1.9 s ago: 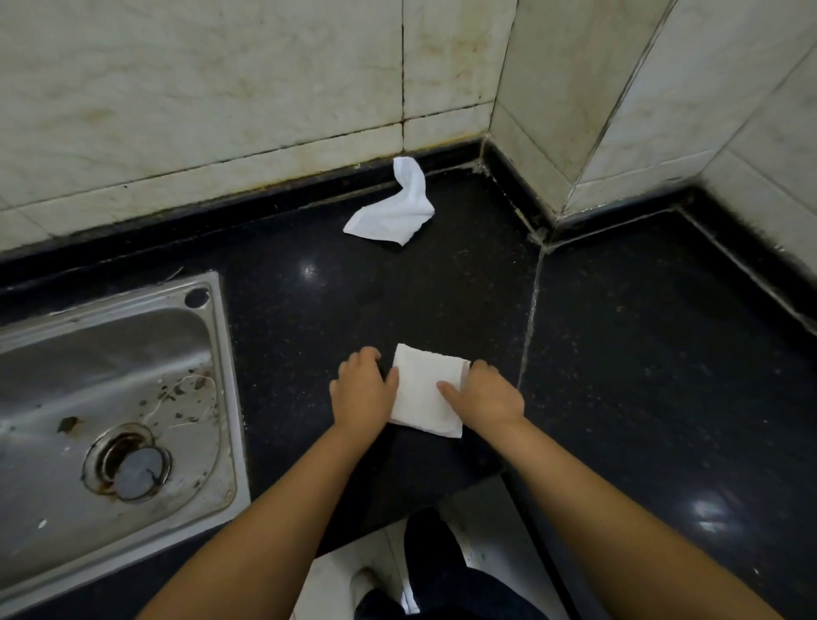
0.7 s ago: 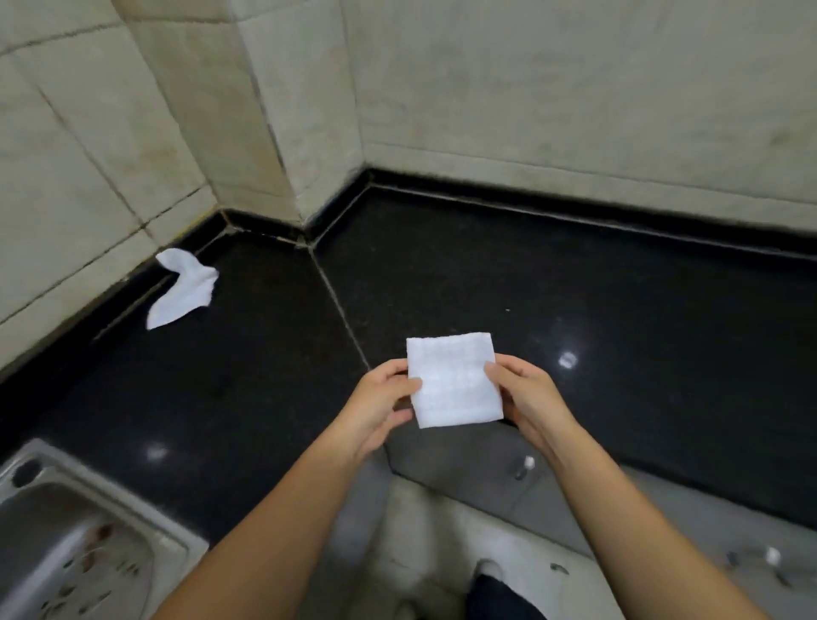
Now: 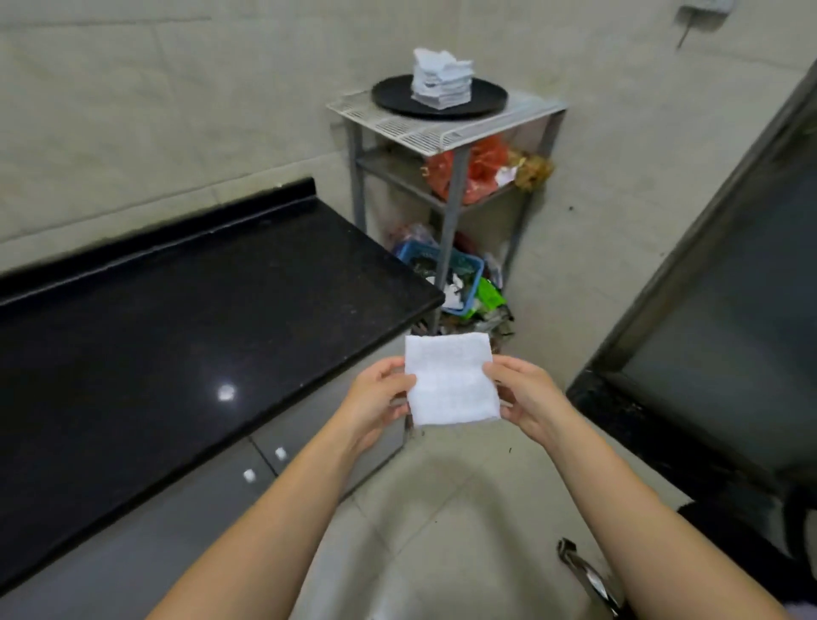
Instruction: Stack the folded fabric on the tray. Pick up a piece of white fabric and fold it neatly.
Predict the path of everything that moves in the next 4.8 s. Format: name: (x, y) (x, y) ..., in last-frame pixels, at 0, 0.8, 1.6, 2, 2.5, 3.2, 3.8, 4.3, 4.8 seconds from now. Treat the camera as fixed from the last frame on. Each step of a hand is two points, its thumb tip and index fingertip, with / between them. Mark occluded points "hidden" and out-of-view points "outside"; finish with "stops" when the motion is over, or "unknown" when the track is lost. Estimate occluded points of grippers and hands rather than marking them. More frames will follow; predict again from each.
white cloth: (452, 378) (479, 93) (437, 63) (446, 52) hidden hidden hidden hidden hidden
left hand: (414, 381)/(421, 366) (455, 90)/(460, 82) (421, 74)/(416, 68) (402, 59)/(392, 56) (240, 240)/(217, 245) outside unknown
right hand: (482, 369)/(475, 363) (500, 90)/(493, 92) (446, 66)/(442, 67) (454, 15)/(447, 15) (278, 216)/(261, 219) outside outside unknown

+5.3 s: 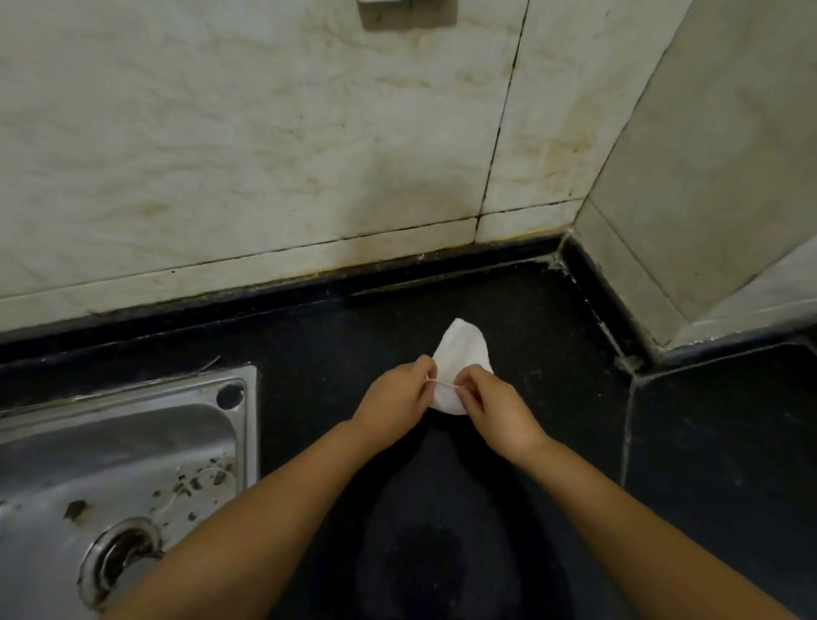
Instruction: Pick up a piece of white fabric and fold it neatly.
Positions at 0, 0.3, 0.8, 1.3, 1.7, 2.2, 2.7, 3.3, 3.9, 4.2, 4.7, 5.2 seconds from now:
white cloth: (460, 360) (480, 472) (514, 613) (512, 594) outside (483, 570) (476, 568) (454, 607) (430, 585) (444, 572) (454, 591) outside
left hand: (434, 380)/(432, 380) (443, 448)/(444, 452) (405, 490)/(425, 497) (386, 577)/(396, 593) outside (394, 512)/(394, 516) outside/(583, 581) outside (365, 601)/(358, 586) (410, 543)/(373, 522) (419, 565)/(412, 577) outside
right hand: (458, 390)/(457, 393) (532, 453)/(523, 453) (693, 570)/(681, 569) (659, 610)/(652, 619) outside (579, 525)/(577, 528) (561, 517)/(562, 503) (502, 528)/(496, 533) (403, 503)/(406, 496) (484, 530)/(498, 542) (490, 581)/(496, 587) outside

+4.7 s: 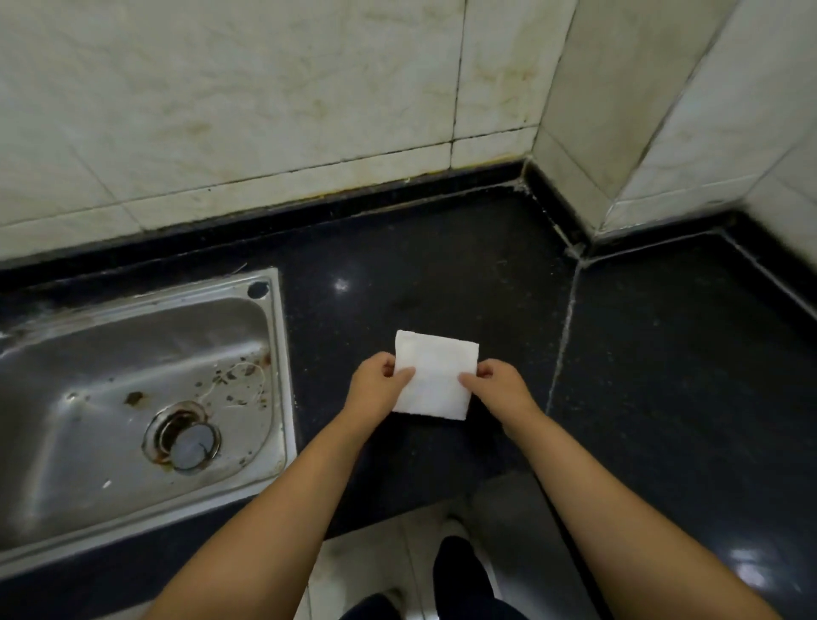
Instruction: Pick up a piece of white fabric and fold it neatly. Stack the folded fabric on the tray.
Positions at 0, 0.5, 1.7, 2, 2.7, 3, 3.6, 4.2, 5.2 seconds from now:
white cloth: (435, 375) outside hidden hidden hidden hidden hidden hidden hidden
left hand: (410, 366)/(405, 374) (637, 597)/(646, 582) unknown
right hand: (462, 376)/(467, 380) outside/(671, 615) unknown

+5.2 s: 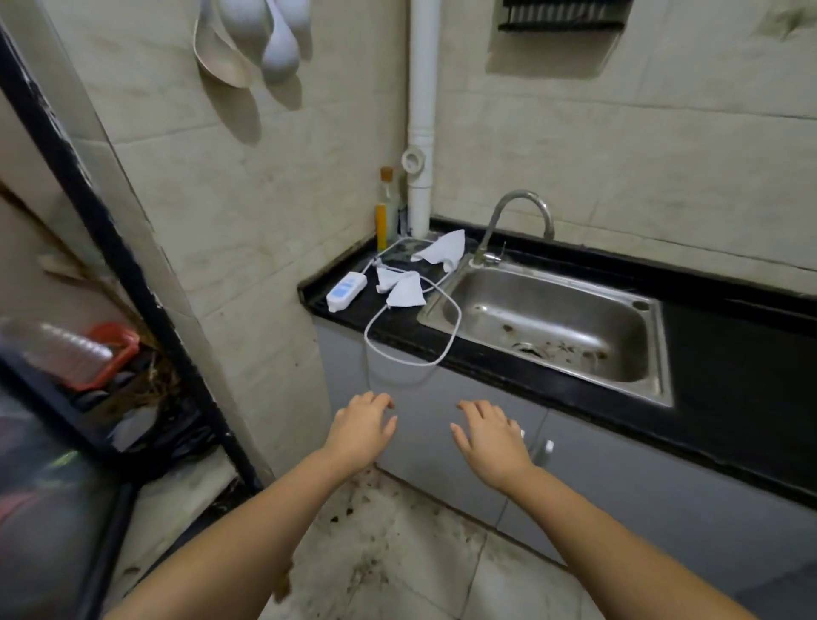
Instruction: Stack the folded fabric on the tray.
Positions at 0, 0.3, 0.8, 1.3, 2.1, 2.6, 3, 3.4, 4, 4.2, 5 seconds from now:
white cloth: (401, 286) (401, 286) (402, 281) (401, 278) (483, 314) (809, 389) outside outside outside outside outside
left hand: (394, 413)/(390, 403) (384, 341)/(380, 339) (396, 302)/(394, 293) (399, 287)/(399, 289) (501, 258)/(505, 264) outside outside outside outside outside outside
right hand: (452, 420)/(457, 400) (434, 346)/(439, 335) (416, 306)/(413, 300) (410, 299)/(411, 294) (517, 279)/(509, 288) outside outside outside outside outside outside

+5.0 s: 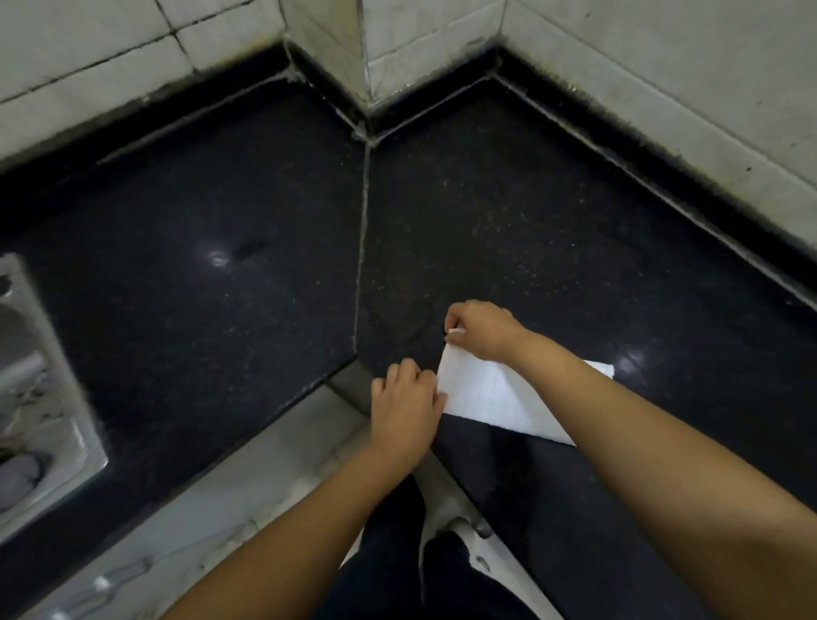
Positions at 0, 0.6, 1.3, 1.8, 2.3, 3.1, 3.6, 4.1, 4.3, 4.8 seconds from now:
white cloth: (504, 392) (510, 404) (495, 410) (536, 421) (529, 412) (545, 424) outside hidden hidden hidden
left hand: (441, 385)/(428, 385) (417, 392)/(419, 387) (408, 414)/(408, 419) (494, 414)/(499, 405) (544, 469)/(546, 449) (521, 389)/(512, 389) outside unknown
right hand: (447, 331)/(447, 328) (454, 333)/(441, 328) (438, 350)/(423, 347) (532, 348)/(522, 347) (586, 414)/(564, 407) (569, 444)/(571, 455) outside unknown

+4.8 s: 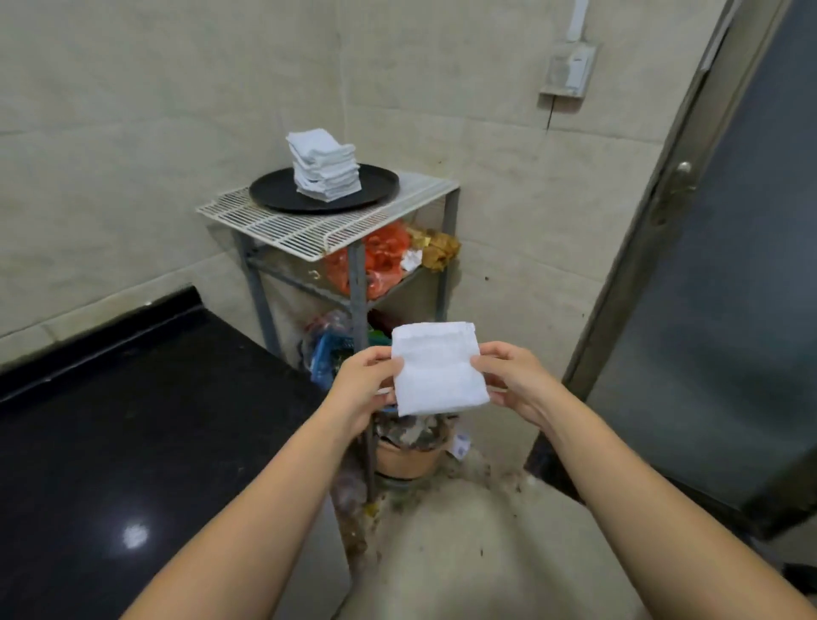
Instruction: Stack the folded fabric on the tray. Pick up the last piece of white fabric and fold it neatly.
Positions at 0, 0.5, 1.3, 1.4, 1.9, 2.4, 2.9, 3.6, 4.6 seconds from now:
white cloth: (438, 368) (361, 172) (327, 137) (327, 139) (338, 124) hidden hidden hidden hidden
left hand: (401, 363)/(407, 358) (334, 172)/(336, 170) (301, 155)/(297, 148) (301, 155)/(297, 148) (237, 162)/(227, 161) outside unknown
right hand: (470, 360)/(468, 357) (381, 176)/(378, 171) (334, 151)/(334, 148) (333, 152)/(332, 151) (276, 113)/(269, 115) outside unknown

